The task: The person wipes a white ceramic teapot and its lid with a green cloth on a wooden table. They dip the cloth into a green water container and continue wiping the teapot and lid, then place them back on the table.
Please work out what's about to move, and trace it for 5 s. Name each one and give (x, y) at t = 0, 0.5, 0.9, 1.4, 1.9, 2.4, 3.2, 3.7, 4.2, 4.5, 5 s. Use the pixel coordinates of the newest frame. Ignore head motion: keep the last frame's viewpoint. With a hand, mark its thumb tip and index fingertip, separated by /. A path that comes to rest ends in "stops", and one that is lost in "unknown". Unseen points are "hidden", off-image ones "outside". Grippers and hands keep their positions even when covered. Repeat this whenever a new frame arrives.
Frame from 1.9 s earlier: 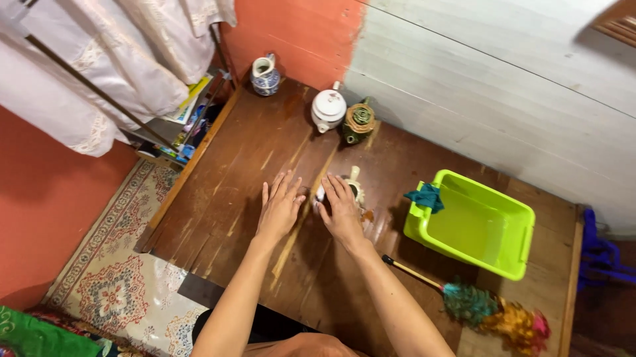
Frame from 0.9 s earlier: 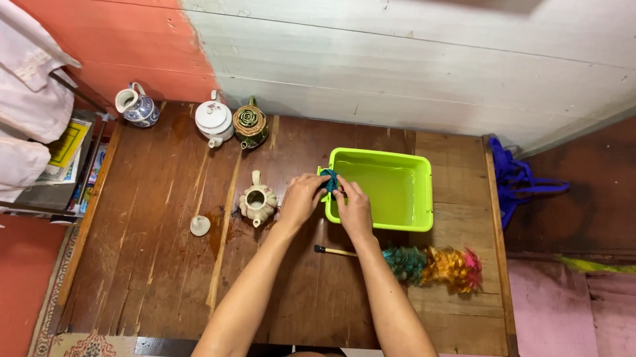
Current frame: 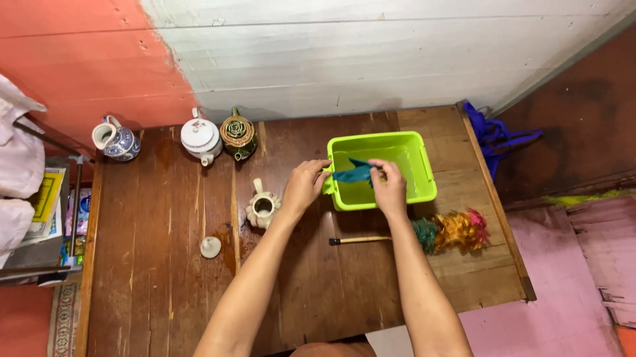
teal cloth: (355, 174) (357, 179) (350, 183) (360, 167) (364, 166) (358, 172) (350, 175) (352, 170) (264, 201) (268, 206) (263, 207)
left hand: (330, 174)/(333, 163) (329, 171)/(331, 161) (338, 174)/(342, 162) (355, 172)/(355, 164) (350, 174)/(356, 161) (343, 174)/(347, 169) (345, 173)/(340, 178) (345, 173)/(347, 168) (268, 200)/(264, 186) (260, 208)/(258, 190) (264, 208)/(263, 201)
right hand: (373, 170)/(370, 162) (372, 182)/(367, 173) (361, 183)/(358, 178) (369, 168)/(367, 164) (360, 176)/(368, 162) (357, 179)/(358, 170) (355, 179)/(351, 169) (358, 175)/(359, 162) (278, 204)/(274, 197) (292, 197)/(289, 193) (280, 211)/(264, 200)

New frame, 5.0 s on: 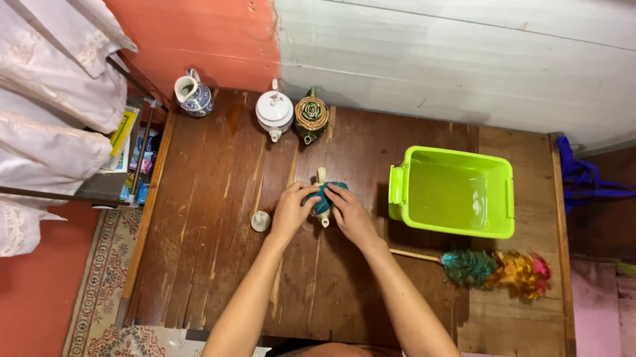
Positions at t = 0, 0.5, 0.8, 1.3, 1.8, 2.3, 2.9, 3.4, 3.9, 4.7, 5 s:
left hand: (319, 197)/(320, 190) (312, 209)/(319, 187) (312, 207)/(319, 187) (314, 204)/(321, 188) (316, 209)/(321, 188) (317, 208)/(321, 188) (314, 216)/(312, 195) (308, 216)/(306, 196) (309, 211)/(313, 193) stops
right hand: (336, 206)/(323, 191) (327, 197)/(326, 183) (340, 214)/(325, 207) (345, 211)/(333, 203) (335, 217)/(323, 196) (327, 210)/(323, 188) (332, 212)/(324, 187) (319, 217)/(325, 196) (315, 229)/(324, 203) (312, 225)/(318, 202) (319, 241)/(320, 216)

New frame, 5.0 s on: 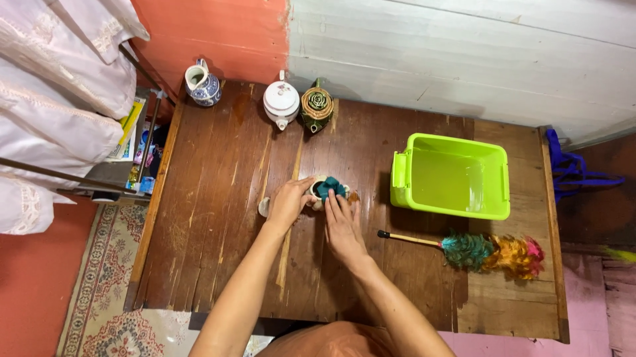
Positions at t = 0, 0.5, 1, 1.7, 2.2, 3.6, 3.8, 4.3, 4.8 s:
right hand: (325, 225)/(326, 202) (332, 218)/(330, 194) (337, 213)/(332, 196) (336, 216)/(332, 197) (332, 217)/(331, 196) (333, 207)/(329, 192) (334, 194)/(332, 180) (326, 199)/(333, 178) (323, 202)/(328, 179)

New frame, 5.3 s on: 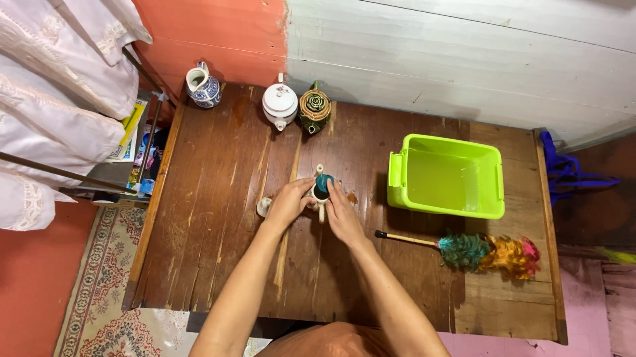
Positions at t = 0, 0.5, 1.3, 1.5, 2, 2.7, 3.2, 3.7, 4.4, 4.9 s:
teal cloth: (324, 183) (322, 204) (324, 185) (329, 189) (325, 186) (332, 192) (329, 195) (330, 193) (331, 182) (333, 187)
left hand: (315, 202)/(318, 182) (311, 201)/(317, 183) (314, 202)/(314, 182) (314, 202)/(314, 182) (316, 203)/(314, 182) (316, 204)/(314, 184) (316, 203)/(314, 184) (311, 203)/(312, 184) (312, 204)/(307, 187) (302, 201)/(315, 181)
right hand: (327, 205)/(327, 181) (326, 227)/(318, 207) (331, 183)/(324, 184) (333, 193)/(337, 186) (326, 186)/(322, 174) (329, 213)/(329, 192) (321, 214)/(327, 191) (329, 210)/(329, 189) (323, 198)/(328, 181) (323, 208)/(329, 191)

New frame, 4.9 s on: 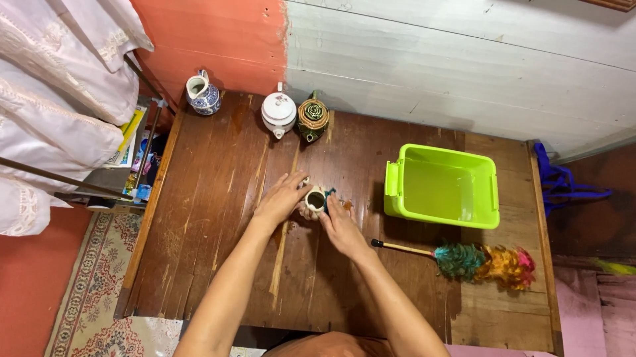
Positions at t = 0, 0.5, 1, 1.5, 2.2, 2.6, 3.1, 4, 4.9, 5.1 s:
teal cloth: (329, 195) (323, 200) (324, 205) (316, 196) (319, 194) (331, 198) (325, 197) (322, 199) (328, 203) (328, 202)
cream ribbed ceramic teapot: (315, 201) (310, 206) (313, 203) (310, 204) (311, 204) (314, 204) (313, 205) (313, 202) (315, 209) (313, 215)
left hand: (298, 209)/(311, 189) (302, 219)/(308, 193) (307, 214)/(308, 192) (305, 214)/(307, 194) (307, 214)/(306, 194) (307, 213)/(306, 193) (306, 214)/(307, 194) (306, 213)/(306, 193) (313, 221)/(309, 196) (309, 217)/(306, 194)
right hand: (319, 216)/(325, 199) (313, 229)/(319, 212) (316, 231)/(316, 212) (311, 224)/(315, 203) (315, 221)/(317, 200) (334, 207)/(331, 197) (326, 209)/(322, 200) (330, 228)/(319, 212) (332, 208)/(325, 200) (328, 206)/(322, 199)

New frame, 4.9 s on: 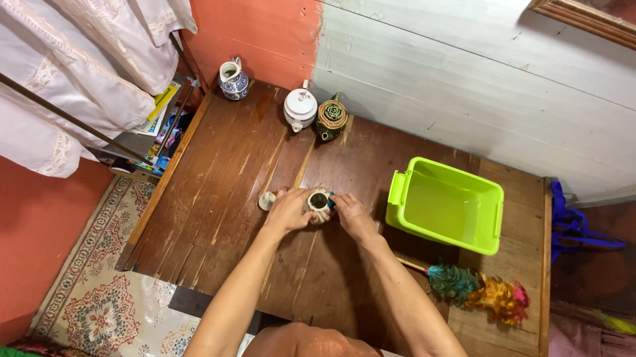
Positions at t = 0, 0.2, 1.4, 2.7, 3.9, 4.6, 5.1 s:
right hand: (334, 206)/(329, 198) (331, 203)/(327, 196) (334, 214)/(330, 196) (325, 219)/(329, 194) (320, 223)/(328, 199) (323, 219)/(324, 196) (344, 215)/(328, 201)

